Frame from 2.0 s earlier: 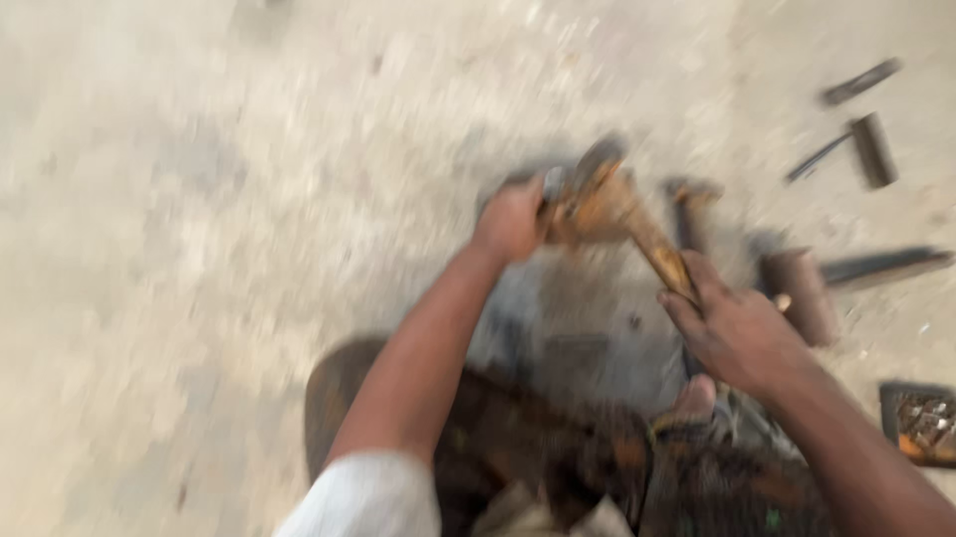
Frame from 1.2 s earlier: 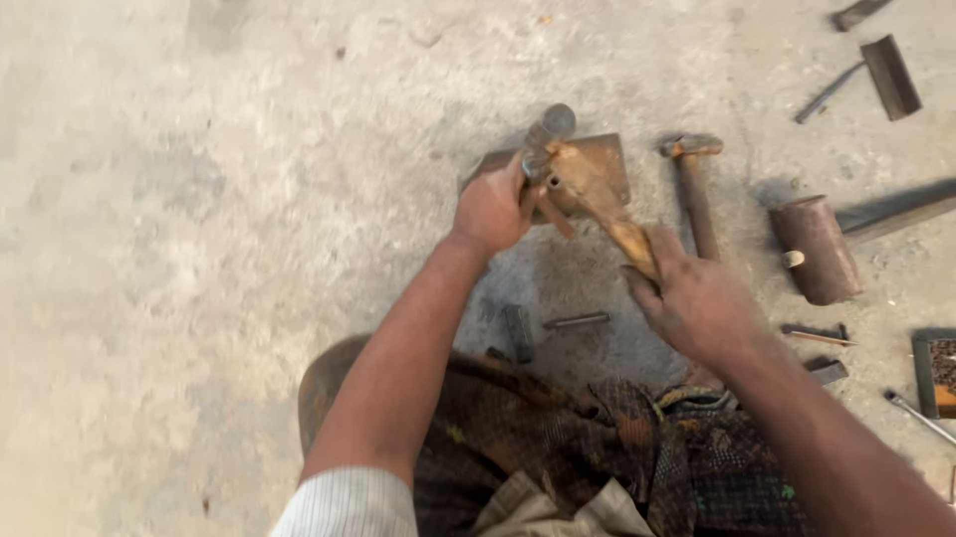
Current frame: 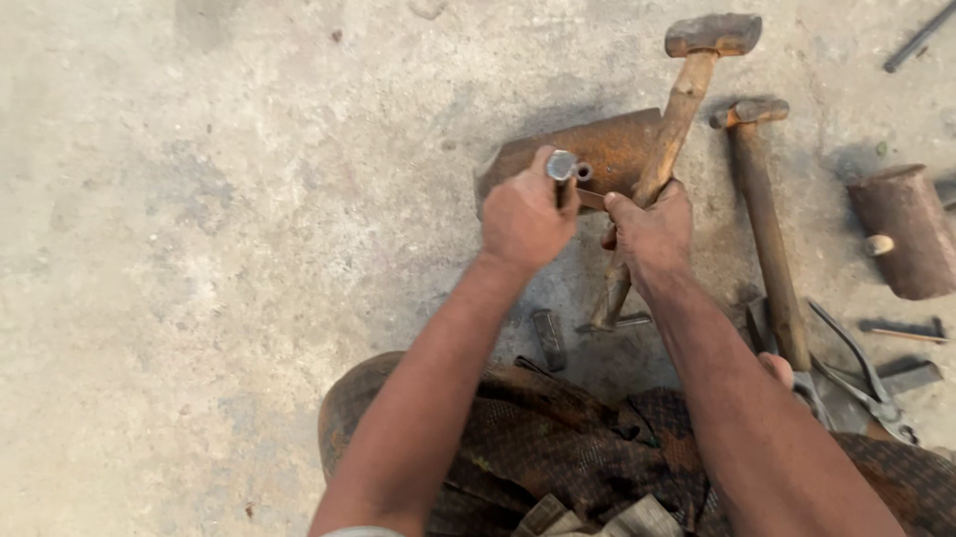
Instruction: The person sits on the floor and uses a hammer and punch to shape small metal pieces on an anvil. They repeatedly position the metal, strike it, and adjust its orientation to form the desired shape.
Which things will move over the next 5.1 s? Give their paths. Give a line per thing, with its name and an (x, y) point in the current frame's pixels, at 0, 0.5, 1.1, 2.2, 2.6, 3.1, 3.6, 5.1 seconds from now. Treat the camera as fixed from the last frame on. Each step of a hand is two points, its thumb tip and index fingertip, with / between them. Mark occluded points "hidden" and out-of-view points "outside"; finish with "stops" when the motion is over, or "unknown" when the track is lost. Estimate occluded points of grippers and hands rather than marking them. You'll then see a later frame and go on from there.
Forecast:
heavy square-headed hammer: (666, 142) (661, 139) (663, 139) (722, 198) (708, 198) (937, 200) (641, 216) (670, 327)
thick steel punch: (562, 170) (570, 171) (542, 160) (566, 148) (575, 152) (576, 152) (563, 156) (532, 244)
flat metal strip with a hole: (590, 198) (589, 197) (580, 195) (598, 183) (602, 183) (603, 182) (593, 185) (508, 159)
left hand: (572, 181)/(557, 158) (572, 181)/(558, 167) (555, 186)/(549, 183) (574, 179)/(568, 171) (579, 177)/(578, 152) (576, 177)/(573, 150) (576, 175)/(568, 144) (546, 255)/(522, 263)
right hand: (611, 195)/(633, 192) (608, 192)/(632, 190) (609, 192)/(631, 191) (694, 274)/(723, 275) (735, 294)/(774, 231) (821, 267)/(843, 230) (717, 281)/(728, 199) (675, 387)/(683, 338)

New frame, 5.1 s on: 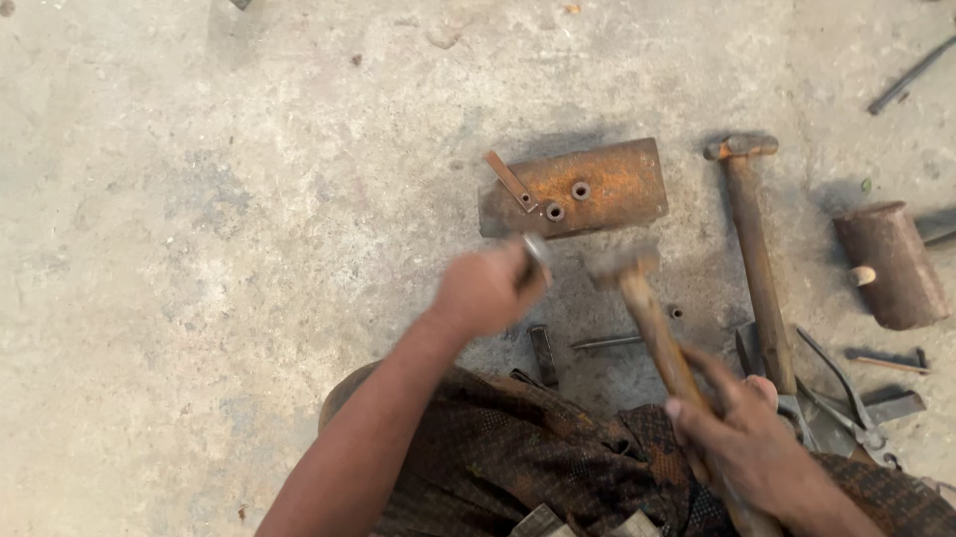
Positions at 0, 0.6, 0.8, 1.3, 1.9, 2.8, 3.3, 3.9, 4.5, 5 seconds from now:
heavy square-headed hammer: (660, 343) (629, 387) stops
ball-peen hammer: (754, 246) (754, 246) (754, 246) (755, 195) (616, 161) (604, 224) (660, 148) (746, 244) (603, 227) (593, 223)
thick steel punch: (532, 261) (572, 361) stops
flat metal strip with a hole: (511, 180) (517, 187) (511, 209) (509, 212) (520, 203) (525, 197) stops
left hand: (545, 272)/(522, 279) (511, 187)/(498, 177) (499, 213)/(484, 217) (505, 223)/(495, 239) (516, 216)/(504, 233) (522, 204)/(510, 219) (523, 206)/(509, 222) (523, 206)/(516, 226) (522, 205)/(510, 214) (519, 203)/(507, 221)
right hand: (666, 404)/(676, 357) (565, 243)/(558, 215) (633, 306)/(643, 295) (764, 264)/(792, 262) (691, 268)/(696, 248) (673, 276)/(699, 265) (702, 267)/(705, 272) (745, 219)/(720, 248) (686, 276)/(705, 271) (638, 279)/(669, 279)

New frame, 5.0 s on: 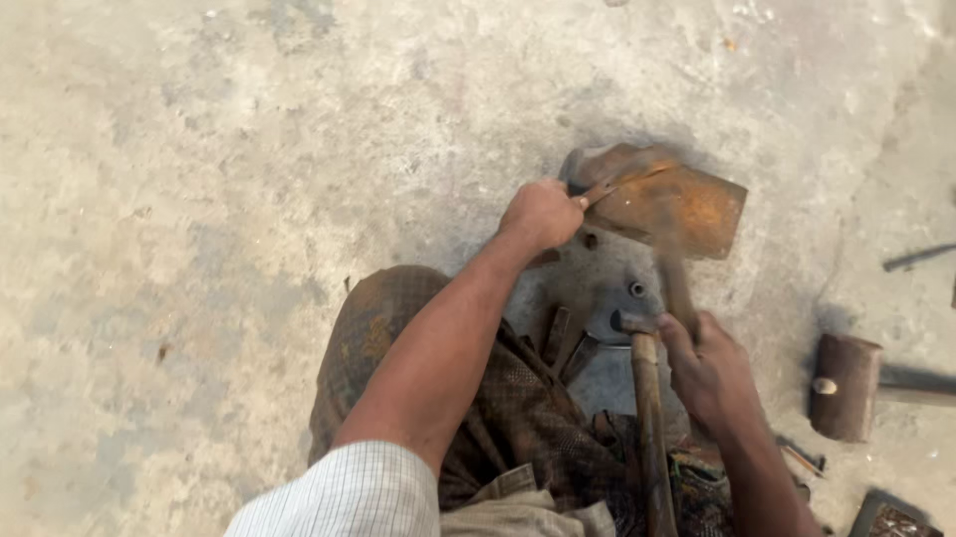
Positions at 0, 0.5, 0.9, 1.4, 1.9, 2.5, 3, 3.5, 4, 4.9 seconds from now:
ball-peen hammer: (669, 254) (682, 228) (707, 269) (689, 287) (733, 284) (692, 281) (781, 299) (742, 313) stops
flat metal strip with a hole: (595, 194) (594, 195) (594, 191) (615, 189) (643, 203) (646, 206) (648, 209) (647, 209) (610, 209) (651, 190)
thin pointed steel punch: (612, 346) (612, 346) (612, 346) (612, 346) (612, 346) (612, 346) (612, 346) (612, 346) (629, 324) (655, 289)
left hand: (584, 199)/(556, 208) (585, 200)/(557, 210) (584, 198)/(569, 205) (590, 190)/(600, 184) (627, 204)/(623, 202) (626, 208)/(624, 206) (627, 208)/(626, 204) (625, 198)/(622, 196) (598, 209)/(587, 211) (640, 197)/(636, 184)
right hand: (666, 317)/(683, 328) (669, 301)/(694, 315) (685, 330)/(685, 349) (671, 359)/(677, 389) (708, 373)/(737, 351) (687, 366)/(715, 320) (742, 371)/(781, 341) (635, 369)/(636, 360) (595, 367)/(605, 358) (626, 311)/(639, 303)

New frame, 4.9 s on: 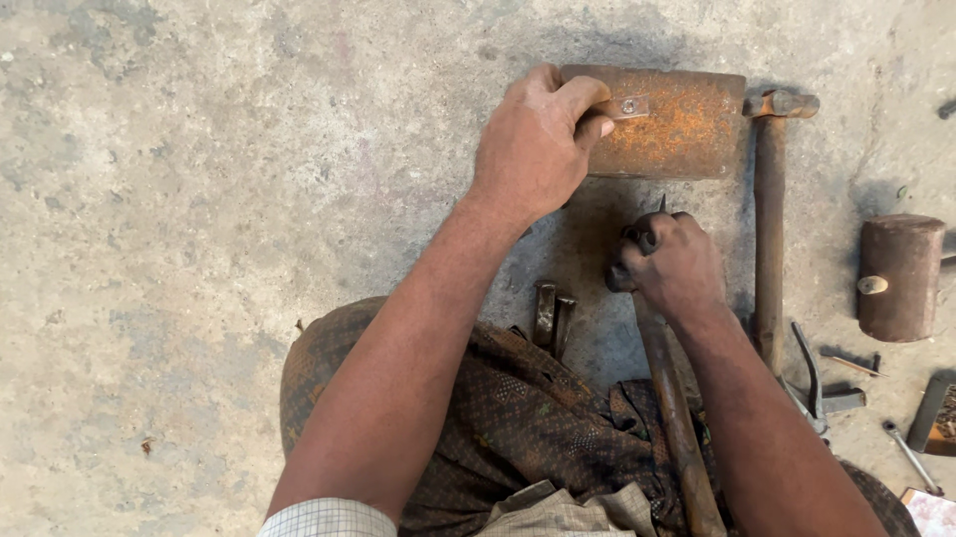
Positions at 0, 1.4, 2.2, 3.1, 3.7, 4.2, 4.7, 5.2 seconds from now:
ball-peen hammer: (769, 216) (769, 216) (769, 216) (840, 235) (775, 243) (818, 250) (755, 244) (767, 254)
flat metal strip with a hole: (624, 107) (642, 161) hidden hidden hidden hidden hidden hidden
thin pointed steel punch: (657, 218) (705, 148) (695, 146) (670, 143) (673, 145) (666, 151) (671, 139) (668, 122)
left hand: (611, 121)/(603, 103) (619, 154)/(631, 144) (692, 156)/(689, 143) (663, 152)/(643, 147) (657, 161)/(642, 149) (655, 162)/(634, 154) (659, 157)/(647, 146) (661, 147)/(651, 142)
right hand: (630, 248)/(644, 233) (682, 150)/(681, 142) (694, 206)/(729, 173) (823, 371)/(872, 296) (762, 351)/(812, 277) (767, 335)/(809, 284) (709, 305)/(735, 258) (635, 243)/(649, 217)

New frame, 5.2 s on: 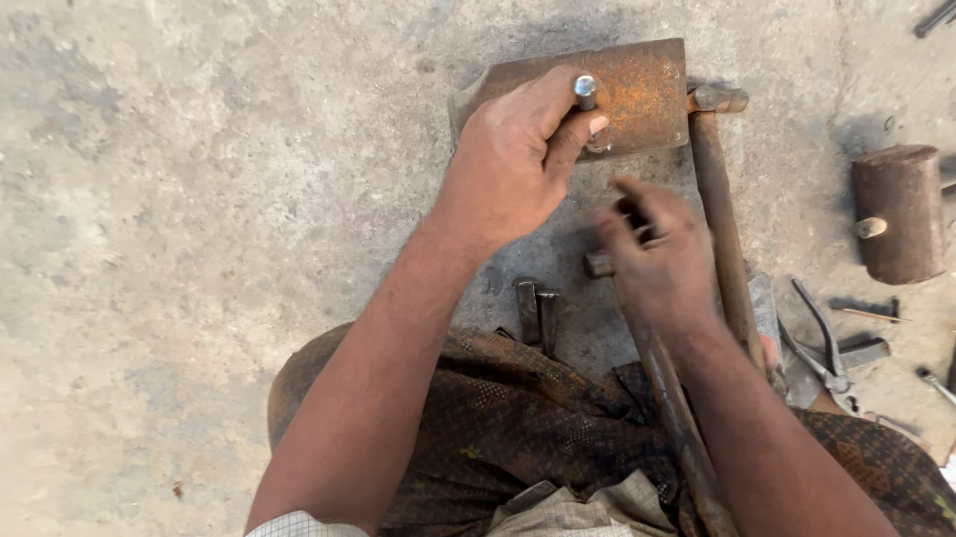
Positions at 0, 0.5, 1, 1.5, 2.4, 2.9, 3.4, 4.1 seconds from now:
ball-peen hammer: (719, 209) (719, 209) (719, 209) (719, 209) (719, 209) (809, 200) (730, 205) (618, 170)
thin pointed steel punch: (584, 92) (570, 94) (565, 83) (603, 73) (635, 110) (624, 115) (608, 114) (531, 86)
left hand: (595, 119)/(585, 115) (582, 113)/(555, 114) (579, 103)/(555, 108) (607, 96)/(583, 93) (635, 130)/(607, 129) (625, 130)/(603, 127) (615, 127)/(596, 122) (542, 98)/(528, 86)
right hand: (603, 219)/(616, 191) (713, 228)/(736, 201) (526, 216)/(543, 199) (607, 162)/(644, 107) (690, 243)/(738, 189) (786, 314)/(831, 215) (765, 309)/(804, 205) (635, 258)/(657, 182)

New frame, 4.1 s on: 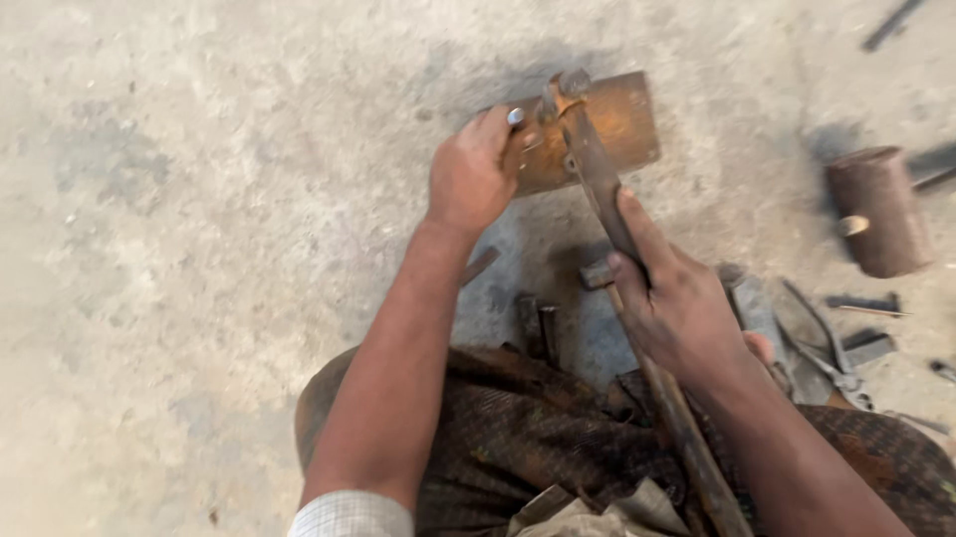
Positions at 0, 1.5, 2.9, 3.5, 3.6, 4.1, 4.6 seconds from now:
ball-peen hammer: (600, 186) (668, 178) (698, 208) (676, 243) stops
flat metal strip with a hole: hidden (540, 139) (505, 151) hidden hidden hidden hidden
thin pointed steel punch: (515, 121) (549, 260) stops
left hand: (527, 130)/(513, 120) (502, 152)/(505, 157) (489, 167)/(468, 165) (440, 178)/(427, 180) (431, 194)/(419, 194) (420, 248)/(409, 241) (446, 280)/(436, 264)
right hand: (623, 263)/(636, 193) (661, 254)/(700, 197) (711, 279)/(726, 218) outside outside (931, 361)/(936, 355) outside

